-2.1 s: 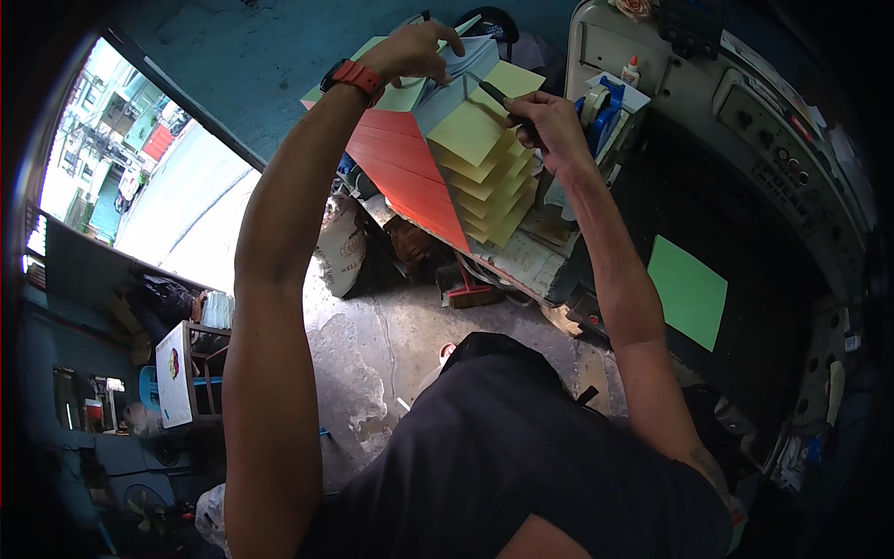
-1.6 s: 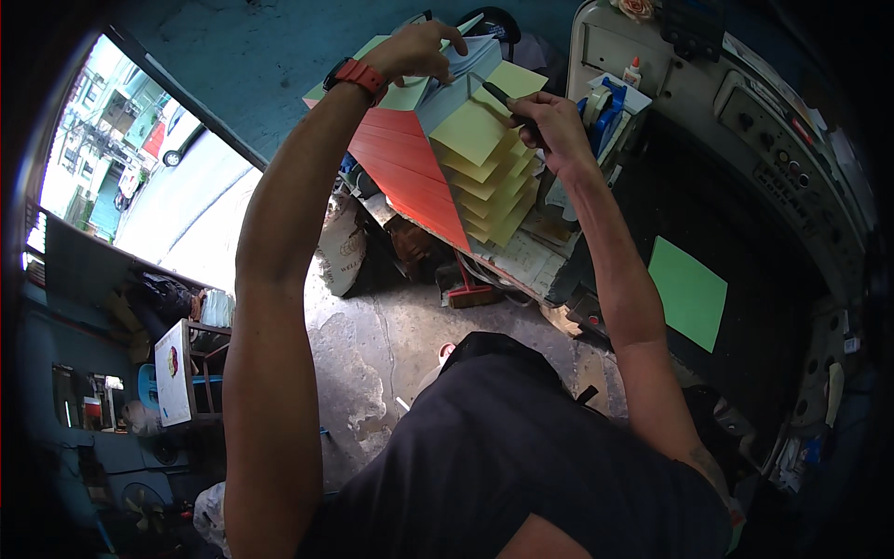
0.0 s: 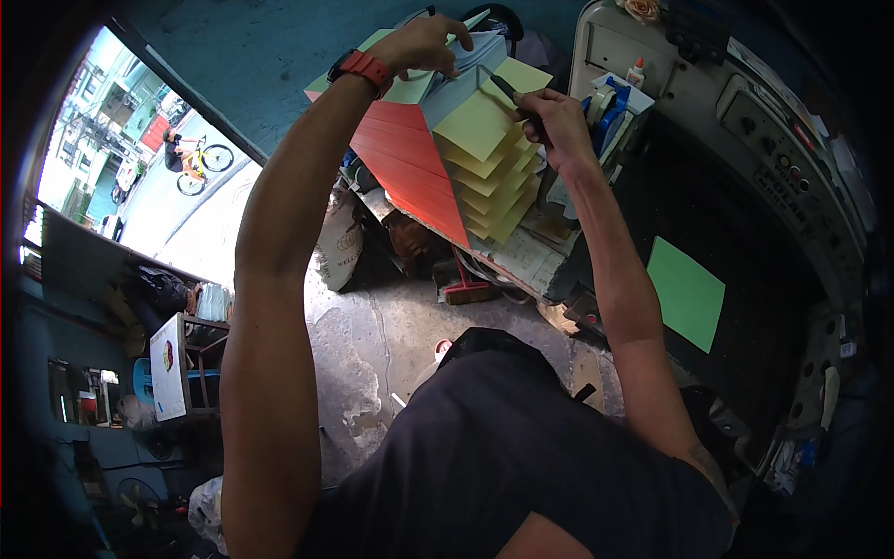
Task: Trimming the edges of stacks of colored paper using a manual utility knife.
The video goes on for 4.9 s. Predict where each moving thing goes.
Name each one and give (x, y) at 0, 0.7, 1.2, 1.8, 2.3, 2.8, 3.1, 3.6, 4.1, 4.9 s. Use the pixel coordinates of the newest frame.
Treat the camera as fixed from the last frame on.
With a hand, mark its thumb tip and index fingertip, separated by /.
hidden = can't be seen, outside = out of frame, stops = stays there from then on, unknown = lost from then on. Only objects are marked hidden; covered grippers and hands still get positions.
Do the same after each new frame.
black and red utility knife: (513, 95) (515, 94) (514, 94) (513, 90) (516, 89) (516, 90) (517, 91) (516, 90) (513, 90) (493, 32)
left hand: (454, 76)/(468, 46) (454, 75)/(467, 46) (455, 75)/(467, 46) (454, 75)/(467, 47) (456, 75)/(470, 46) (454, 71)/(469, 42) (454, 70)/(469, 42) (454, 75)/(470, 45) (454, 72)/(469, 43) (438, 61)/(480, 35)
right hand: (517, 95)/(519, 102) (519, 93)/(520, 100) (519, 94)/(520, 101) (517, 89)/(517, 93) (519, 89)/(521, 93) (520, 92)/(520, 95) (520, 92)/(520, 94) (519, 92)/(520, 95) (517, 92)/(518, 96) (472, 42)/(468, 49)

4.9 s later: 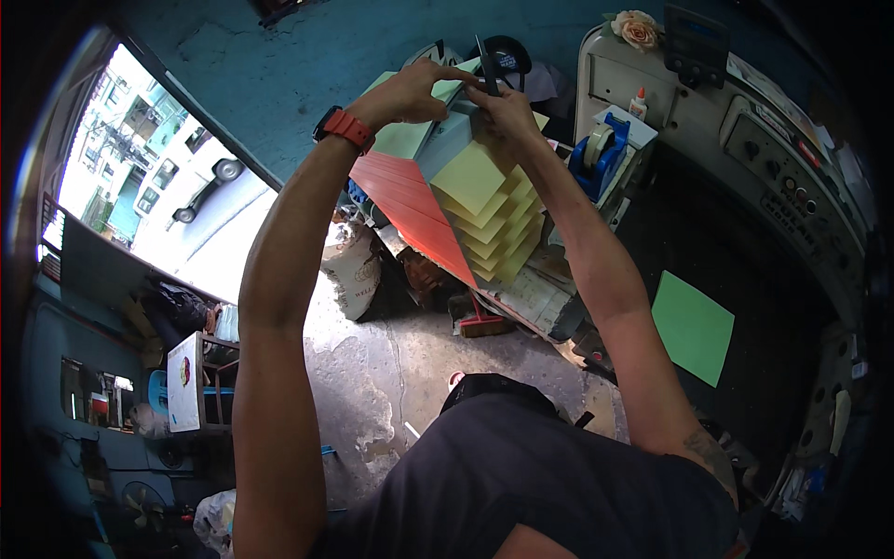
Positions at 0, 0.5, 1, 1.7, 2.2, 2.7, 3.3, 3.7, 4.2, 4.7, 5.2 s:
black and red utility knife: (489, 75) (490, 79) (492, 79) (520, 81) (475, 169) (475, 178) (403, 188) (337, 164) (411, 134) (494, 129) (745, 378)
green paper pad with red spine: (401, 129) (409, 126) (404, 123) (401, 122) (405, 120) (410, 121) (375, 125) (362, 120) (360, 118) (399, 134) (667, 338)
left hand: (436, 110)/(476, 80) (457, 107)/(472, 69) (459, 105)/(456, 67) (450, 97)/(455, 62) (458, 83)/(452, 57) (406, 126)/(424, 100) (345, 121)/(364, 109) (280, 122)/(294, 108) (325, 126)/(332, 120) (312, 159)/(316, 150) (549, 323)/(559, 336)
right hand: (469, 88)/(466, 94) (467, 90)/(465, 97) (463, 91)/(464, 99) (507, 91)/(508, 99) (477, 162)/(469, 169) (468, 170)/(461, 171) (393, 178)/(400, 172) (326, 155)/(334, 159) (389, 142)/(410, 144) (467, 149)/(485, 150) (706, 393)/(712, 369)

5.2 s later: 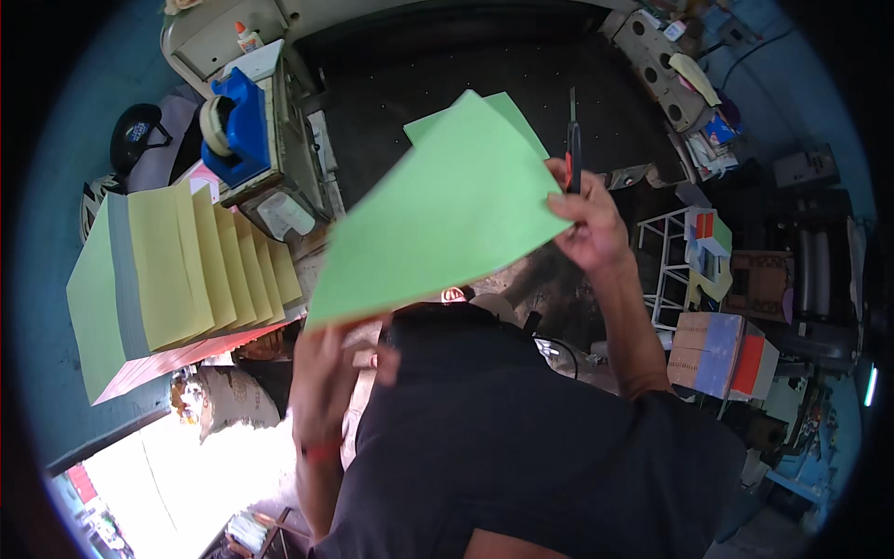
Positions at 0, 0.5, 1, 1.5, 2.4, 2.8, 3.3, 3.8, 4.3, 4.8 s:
black and red utility knife: (574, 145) (549, 125) (542, 157) (391, 209) (210, 228) (218, 238) (199, 246) (160, 215) (138, 211) (123, 218)
green paper pad with red spine: (447, 210) (479, 129) (474, 138) (435, 154) stops
green paper pad with red spine: (95, 300) (95, 300) (95, 300) (95, 300) (94, 334) (88, 330) (90, 319) (97, 313) (91, 327) (93, 331)
left hand: (337, 329)/(364, 310) (459, 192)/(449, 198) (451, 210)/(446, 206) (134, 248)/(103, 257) (103, 261)/(98, 281) (125, 255)/(104, 271) (119, 255)/(104, 258) (102, 257)/(99, 259) (118, 262)/(102, 237) (120, 277)/(96, 244)
right hand: (548, 199)/(529, 172) (545, 140)/(550, 136) (542, 168)/(550, 151) (384, 218)/(384, 202) (221, 258)/(222, 249) (231, 266)/(237, 258) (208, 274)/(213, 267) (166, 251)/(171, 250) (146, 244)/(149, 241) (124, 249)/(133, 242)

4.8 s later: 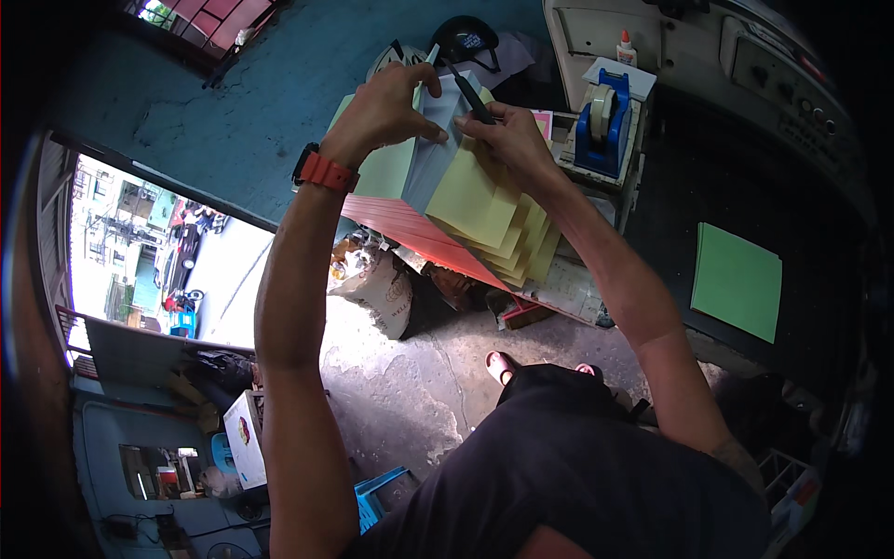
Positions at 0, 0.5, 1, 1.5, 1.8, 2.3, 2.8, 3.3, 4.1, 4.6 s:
black and red utility knife: (474, 99) (472, 95) (487, 190) (476, 194) (474, 201) (451, 223) (427, 244) (409, 237) (321, 219) (383, 192)
green paper pad with red spine: (380, 147) (382, 149) (379, 155) (384, 160) (376, 157) (369, 153) (378, 140) (366, 148) (317, 175) (316, 173)
left hand: (435, 136)/(429, 93) (426, 124)/(426, 84) (416, 103)/(430, 75) (429, 105)/(431, 64) (385, 145)/(394, 109) (354, 173)/(373, 144) (343, 161)/(348, 126) (347, 162)/(350, 124) (282, 176)/(288, 147) (313, 195)/(307, 170)
right hand: (458, 121)/(466, 123) (458, 114)/(469, 121) (497, 190)/(489, 188) (471, 186)/(457, 184) (471, 192)/(457, 191) (446, 217)/(438, 206) (425, 241)/(423, 222) (403, 235)/(406, 215) (311, 216)/(320, 208) (367, 213)/(391, 186)

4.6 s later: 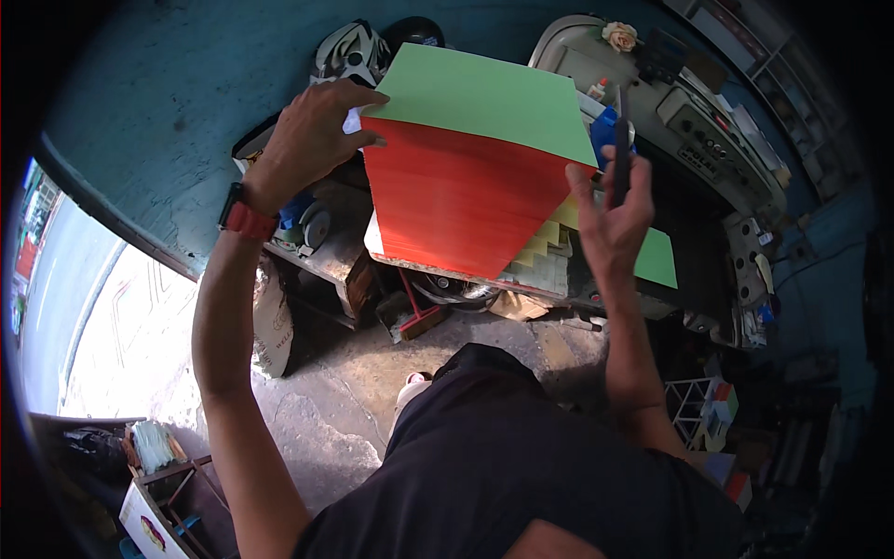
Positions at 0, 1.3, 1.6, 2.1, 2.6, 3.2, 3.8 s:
black and red utility knife: (620, 154) (734, 285) (733, 260) (686, 270) (667, 282) (652, 254) (622, 229)
green paper pad with red spine: (482, 98) (713, 301) (711, 290) (657, 252) (638, 253) (674, 247) (674, 247)
green paper pad with red spine: (605, 118) (605, 118) (605, 118) (605, 118) (605, 118) (605, 118) (568, 121)
left hand: (372, 134)/(380, 96) (642, 267)/(637, 282) (691, 332)/(687, 296) (635, 276)/(656, 265) (615, 278)/(609, 277) (586, 136)/(550, 94) (554, 116)/(526, 102)
right hand: (571, 165)/(597, 149) (724, 304)/(724, 303) (727, 278)/(727, 278) (685, 280)/(685, 280) (663, 291)/(669, 284) (650, 261)/(651, 254) (620, 238)/(618, 234)

